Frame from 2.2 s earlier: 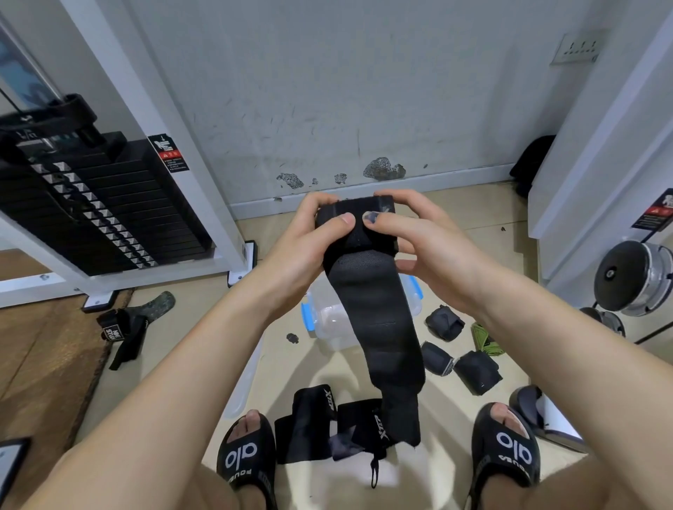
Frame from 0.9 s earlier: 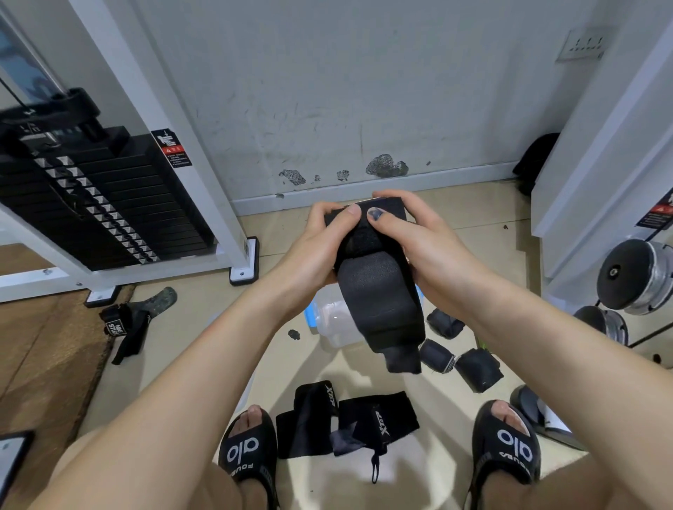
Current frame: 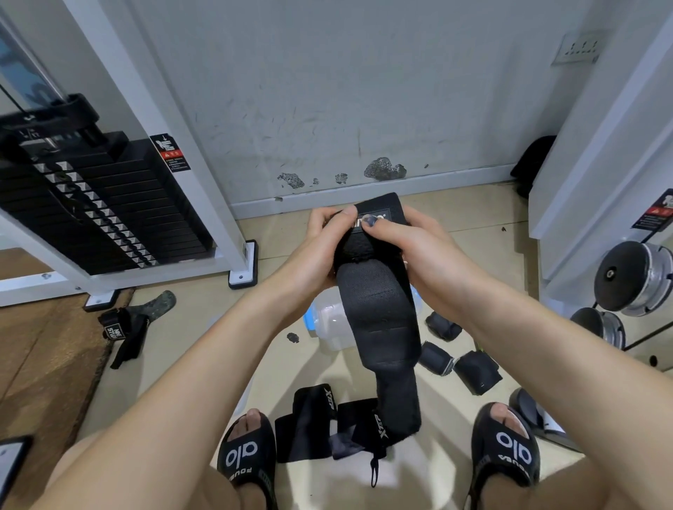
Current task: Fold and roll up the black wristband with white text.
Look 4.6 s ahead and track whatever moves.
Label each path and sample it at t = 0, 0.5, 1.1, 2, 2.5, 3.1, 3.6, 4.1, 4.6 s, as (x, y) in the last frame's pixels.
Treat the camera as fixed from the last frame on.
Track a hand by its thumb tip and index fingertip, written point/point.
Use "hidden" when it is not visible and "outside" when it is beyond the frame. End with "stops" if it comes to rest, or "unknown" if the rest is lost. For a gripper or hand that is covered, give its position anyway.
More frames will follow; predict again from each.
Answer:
black wristband with white text: (372, 263) (361, 249) (375, 280) (375, 281) (369, 262) (368, 268) (377, 256) (370, 251) (353, 232)
left hand: (361, 210)/(357, 218) (353, 227)/(349, 208) (383, 261)/(370, 237) (388, 253)/(375, 238) (367, 249)/(357, 219) (370, 230)/(356, 226) (372, 257)/(358, 222) (365, 244)/(360, 216) (349, 254)/(346, 215)
right hand: (365, 223)/(356, 219) (401, 185)/(371, 206) (377, 222)/(368, 223) (381, 226)/(373, 234) (367, 218)/(359, 232) (371, 215)/(350, 229) (373, 226)/(364, 217) (365, 218)/(357, 223) (368, 275)/(377, 223)

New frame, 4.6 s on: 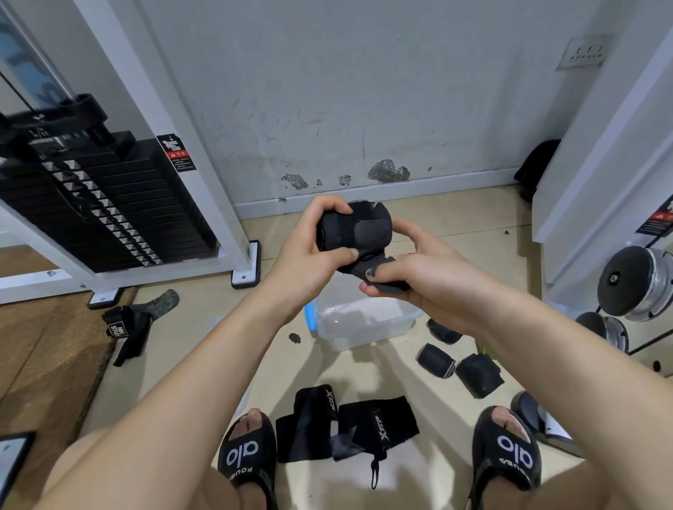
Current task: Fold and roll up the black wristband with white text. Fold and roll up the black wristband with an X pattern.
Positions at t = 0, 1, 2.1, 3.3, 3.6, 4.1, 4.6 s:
black wristband with white text: (357, 233) (361, 249) (375, 266) (428, 374) (422, 383) (434, 377) (434, 377)
black wristband with X logo: (375, 426) (375, 426) (375, 426) (375, 426) (389, 425) (364, 439) (361, 413)
black wristband with X logo: (308, 424) (308, 424) (308, 424) (308, 424) (308, 424) (308, 424) (309, 446)
left hand: (353, 255)/(351, 216) (380, 275)/(369, 246) (374, 229)/(364, 228) (392, 395)/(385, 370) (376, 431)/(375, 401) (347, 421)/(347, 411) (342, 390)/(340, 385)
right hand: (372, 276)/(381, 225) (391, 228)/(393, 228) (387, 228)/(391, 252) (434, 384)/(433, 364) (432, 393)/(427, 373) (385, 430)/(375, 410) (388, 395)/(381, 394)

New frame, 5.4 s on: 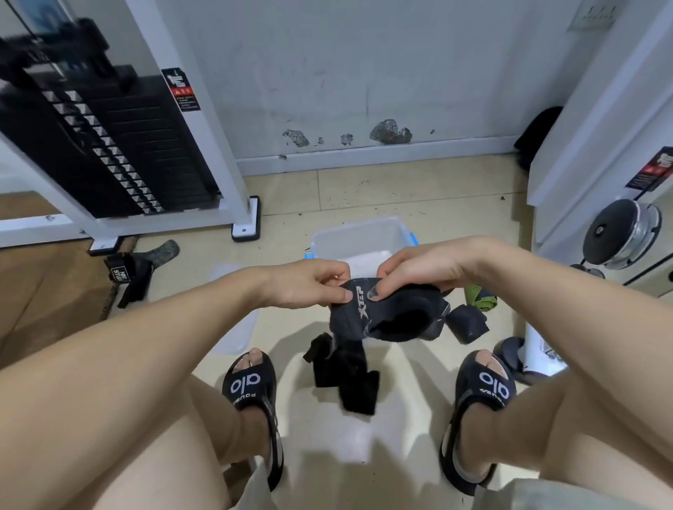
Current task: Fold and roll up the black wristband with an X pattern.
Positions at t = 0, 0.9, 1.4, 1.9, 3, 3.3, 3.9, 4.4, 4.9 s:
black wristband with X logo: (384, 310) (359, 264) (339, 197) (354, 264) (320, 289) (298, 262) (266, 249) (278, 251) (285, 226)
black wristband with X logo: (345, 373) (345, 373) (345, 373) (345, 373) (345, 373) (345, 373) (296, 390) (295, 394) (330, 309)
left hand: (351, 296)/(331, 291) (348, 235)/(344, 270) (290, 156)/(330, 195) (293, 237)/(270, 252) (298, 231)/(299, 276) (283, 232)/(290, 229) (252, 230)/(258, 221) (257, 236)/(258, 224) (265, 208)/(253, 188)
right hand: (370, 300)/(383, 304) (358, 242)/(365, 245) (366, 167)/(338, 174) (378, 274)/(368, 269) (310, 276)/(295, 266) (294, 256)/(281, 252) (302, 386)/(315, 364) (309, 379)/(315, 363) (331, 308)/(333, 306)

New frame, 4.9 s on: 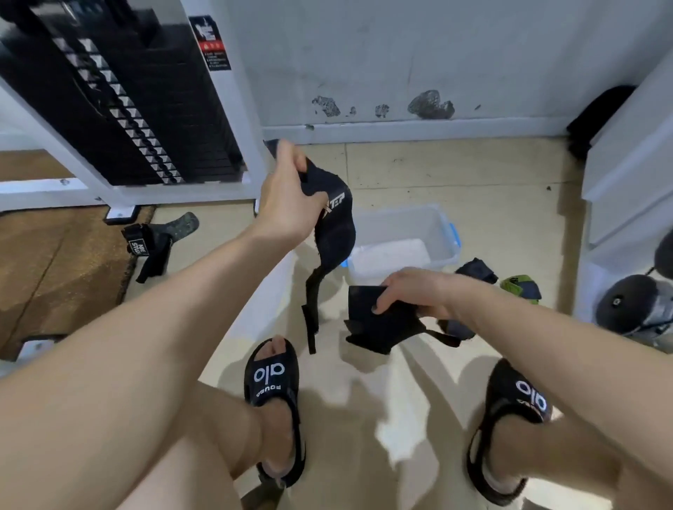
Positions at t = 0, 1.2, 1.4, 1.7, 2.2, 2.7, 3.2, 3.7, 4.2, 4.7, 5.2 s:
black wristband with X logo: (332, 219) (374, 237) (367, 243) (375, 226) (398, 168) (382, 174) (388, 178) (390, 182) (396, 165) (412, 138) (406, 174)
black wristband with X logo: (383, 320) (436, 241) (448, 214) (445, 257) (411, 242) (430, 229) (468, 211) (453, 219) (457, 221) (445, 213) (459, 219)
left hand: (313, 197)/(301, 174) (402, 196)/(373, 215) (388, 194)/(363, 212) (385, 162)/(358, 191) (402, 156)/(378, 189) (388, 138)/(386, 144) (384, 151)/(395, 125) (386, 151)/(406, 126) (394, 153)/(409, 117) (406, 125)/(422, 100) (423, 146)/(426, 112)
right hand: (376, 312)/(376, 309) (443, 223)/(440, 206) (496, 205)/(504, 191) (510, 225)/(506, 218) (459, 217)/(432, 210) (430, 199)/(428, 214) (466, 169)/(458, 191) (450, 178)/(436, 196) (451, 177)/(437, 194) (447, 162)/(437, 192) (450, 160)/(438, 196)

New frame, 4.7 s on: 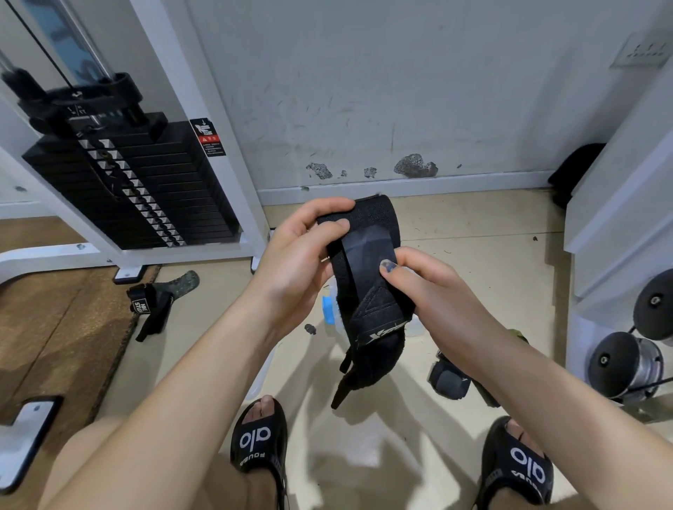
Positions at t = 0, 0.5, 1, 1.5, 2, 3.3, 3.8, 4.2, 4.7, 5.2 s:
black wristband with X logo: (352, 237) (351, 265) (349, 268) (353, 268) (357, 277) (361, 285) (369, 290) (358, 290) (350, 300) (350, 304)
black wristband with X logo: (374, 307) (384, 313) (379, 308) (379, 300) (371, 296) (371, 297) (377, 298) (364, 295) (355, 304) (354, 307)
left hand: (346, 226)/(358, 206) (363, 241)/(364, 214) (367, 241)/(358, 212) (361, 239)/(356, 210) (355, 219)/(352, 196) (370, 224)/(359, 202) (356, 217)/(367, 205) (341, 202)/(352, 195) (316, 214)/(327, 201) (310, 217)/(323, 214)
right hand: (381, 257)/(380, 279) (383, 256)/(382, 281) (384, 257)/(382, 282) (375, 263)/(400, 251) (371, 283)/(373, 268) (375, 273)/(405, 261) (377, 266)/(363, 261) (365, 284)/(355, 272) (353, 303)/(350, 305) (357, 308)/(354, 312)

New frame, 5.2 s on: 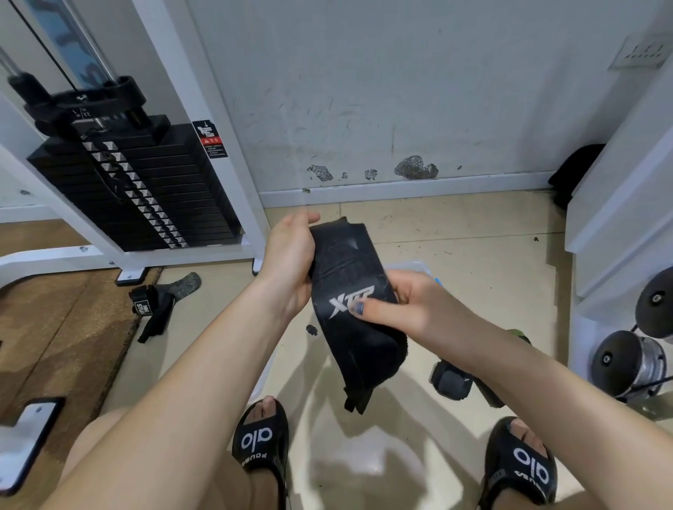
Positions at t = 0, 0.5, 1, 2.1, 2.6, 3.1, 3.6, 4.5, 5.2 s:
black wristband with X logo: (351, 300) (394, 285) (361, 293) (368, 302) (375, 300) (379, 296) (399, 297) (400, 290) (374, 277)
black wristband with X logo: (355, 303) (397, 282) (369, 290) (372, 300) (380, 297) (390, 288) (401, 292) (408, 282) (378, 265)
left hand: (311, 214)/(324, 212) (403, 291)/(378, 240) (352, 228)/(345, 188) (351, 233)/(354, 214) (363, 243)/(365, 231) (362, 249)/(377, 242) (370, 276)/(389, 253) (379, 256)/(370, 252) (342, 233)/(368, 215)
right hand: (358, 304)/(355, 308) (421, 219)/(390, 237) (375, 280)/(366, 269) (369, 285)/(361, 272) (380, 271)/(368, 271) (390, 250)/(396, 249) (403, 244)/(402, 236) (413, 238)/(405, 241) (403, 260)/(400, 223)

